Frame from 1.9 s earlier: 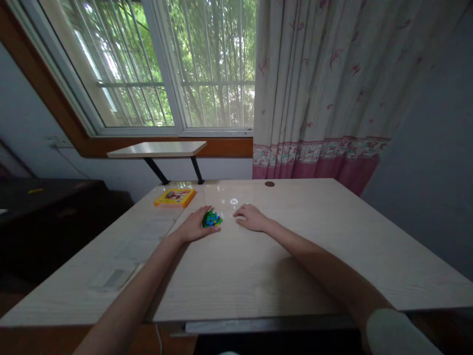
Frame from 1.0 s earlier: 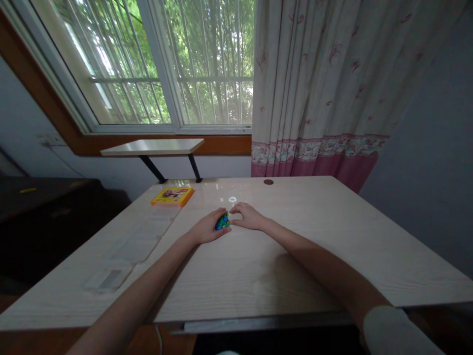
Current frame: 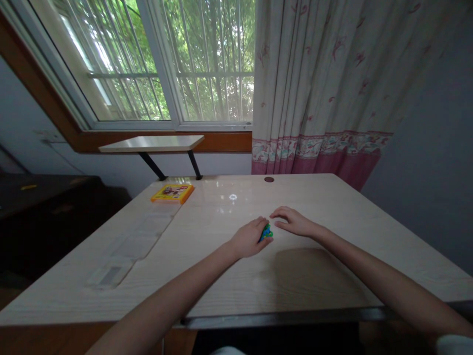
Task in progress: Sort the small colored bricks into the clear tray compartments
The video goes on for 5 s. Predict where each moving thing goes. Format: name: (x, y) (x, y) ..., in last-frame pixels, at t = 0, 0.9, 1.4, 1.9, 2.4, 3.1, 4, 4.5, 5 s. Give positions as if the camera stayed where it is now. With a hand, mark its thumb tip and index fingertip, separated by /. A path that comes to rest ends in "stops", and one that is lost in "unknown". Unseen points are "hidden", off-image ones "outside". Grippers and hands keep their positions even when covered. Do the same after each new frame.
orange hinged plastic case: (172, 194) (172, 194) (172, 194) (172, 194) (170, 195) (193, 192) (220, 199) (217, 201) (226, 204)
left hand: (273, 241)/(272, 223) (270, 252)/(267, 220) (271, 249)/(271, 223) (269, 243)/(269, 222) (209, 200)/(203, 193) (217, 198)/(208, 193) (220, 208)/(213, 193) (211, 213)/(205, 194) (213, 221)/(213, 213)
right hand: (276, 223)/(270, 219) (274, 231)/(266, 226) (276, 234)/(270, 230) (275, 234)/(270, 229) (275, 233)/(270, 229) (275, 229)/(271, 229) (254, 209)/(251, 202) (234, 214)/(228, 193) (242, 187)/(242, 189)

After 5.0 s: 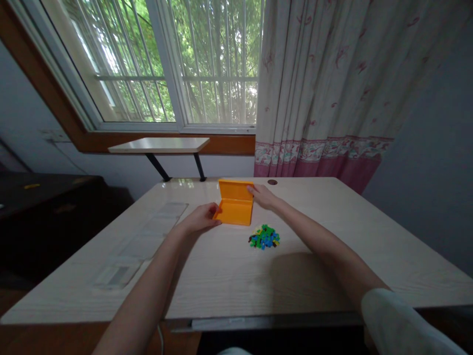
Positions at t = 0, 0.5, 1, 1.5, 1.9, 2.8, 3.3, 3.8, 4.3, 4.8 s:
clear hinged plastic box: (171, 210) (171, 210) (171, 210) (171, 210) (171, 210) (211, 193) (252, 203) (253, 207) (251, 211) (254, 213)
left hand: (220, 222)/(219, 214) (221, 223)/(216, 224) (221, 223)/(215, 223) (216, 219)/(211, 220) (207, 209)/(203, 203) (218, 203)/(207, 187) (251, 217)/(242, 193) (247, 211)/(241, 199) (254, 210)/(242, 206) (256, 216)/(243, 206)
right hand: (248, 189)/(247, 191) (248, 193)/(251, 196) (246, 194)/(252, 194) (242, 192)/(246, 193) (245, 190)/(249, 195) (265, 204)/(263, 207) (262, 206)/(260, 198) (263, 203)/(255, 202) (259, 215)/(250, 205) (263, 212)/(257, 207)

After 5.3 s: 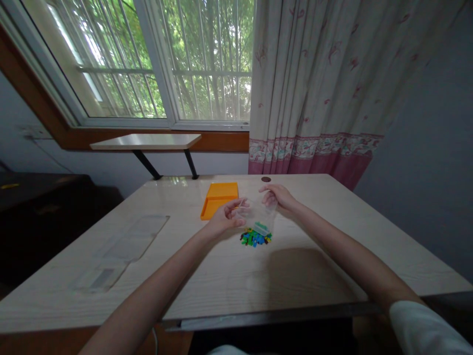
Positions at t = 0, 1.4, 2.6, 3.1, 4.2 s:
clear hinged plastic box: (256, 213) (251, 207) (246, 206) stops
left hand: (244, 223)/(245, 202) (238, 218)/(240, 211) (233, 216)/(235, 213) (233, 216)/(234, 213) (140, 256)/(139, 234)
right hand: (266, 186)/(260, 192) (264, 216)/(262, 192) (257, 215)/(258, 191) (256, 216)/(258, 191) (250, 206)/(248, 192)

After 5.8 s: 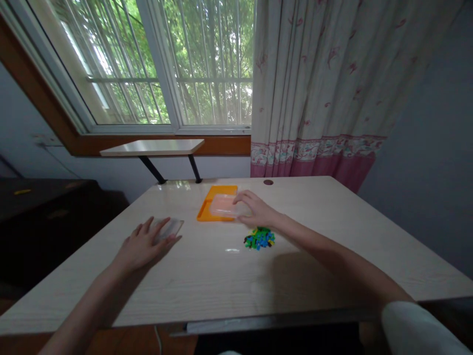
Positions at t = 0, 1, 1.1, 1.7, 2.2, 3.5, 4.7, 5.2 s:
clear hinged plastic box: (225, 206) (256, 211) (256, 211) (261, 211) (260, 206) (272, 209) stops
right hand: (239, 217)/(233, 206) (268, 224)/(262, 211) (268, 224)/(262, 213) (276, 206)/(269, 203) (279, 207)/(272, 195) (277, 219)/(284, 191) stops

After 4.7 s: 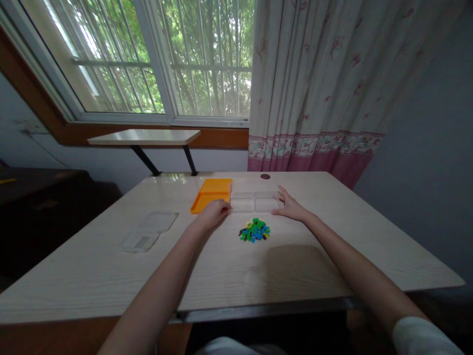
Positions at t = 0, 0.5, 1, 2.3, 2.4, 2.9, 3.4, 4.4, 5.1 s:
clear hinged plastic box: (159, 221) (159, 221) (160, 219) (258, 210) (258, 212) (256, 217) (265, 219) (295, 199) (291, 202)
left hand: (230, 211)/(231, 212) (214, 207)/(209, 199) (174, 221)/(154, 212) (258, 218)/(249, 203) (258, 220)/(251, 204) (259, 225)/(253, 205) (260, 233)/(254, 200) (245, 225)/(247, 210) (134, 254)/(141, 224)
right hand: (273, 213)/(279, 186) (275, 214)/(282, 186) (286, 192)/(288, 180) (262, 221)/(262, 195) (263, 221)/(256, 206) (267, 216)/(258, 211) (279, 191)/(271, 194) (306, 202)/(306, 183) (303, 212)/(303, 189)

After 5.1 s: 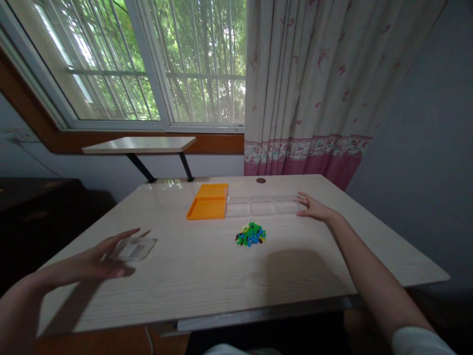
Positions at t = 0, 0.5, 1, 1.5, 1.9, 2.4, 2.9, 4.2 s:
clear hinged plastic box with label: (137, 249) (135, 247) (235, 218) (251, 218) (253, 221) (252, 213) (267, 209) (313, 205)
left hand: (130, 263)/(137, 232) (140, 249)/(138, 237) (237, 227)/(238, 215) (255, 224)/(249, 212) (254, 228)/(250, 212) (249, 225)/(242, 202) (241, 221)/(239, 206) (225, 217)/(227, 214)
right hand: (298, 214)/(298, 192) (298, 217)/(296, 194) (273, 208)/(266, 199) (258, 225)/(251, 213) (260, 219)/(256, 215) (266, 215)/(260, 201) (279, 215)/(274, 189) (324, 208)/(325, 199)

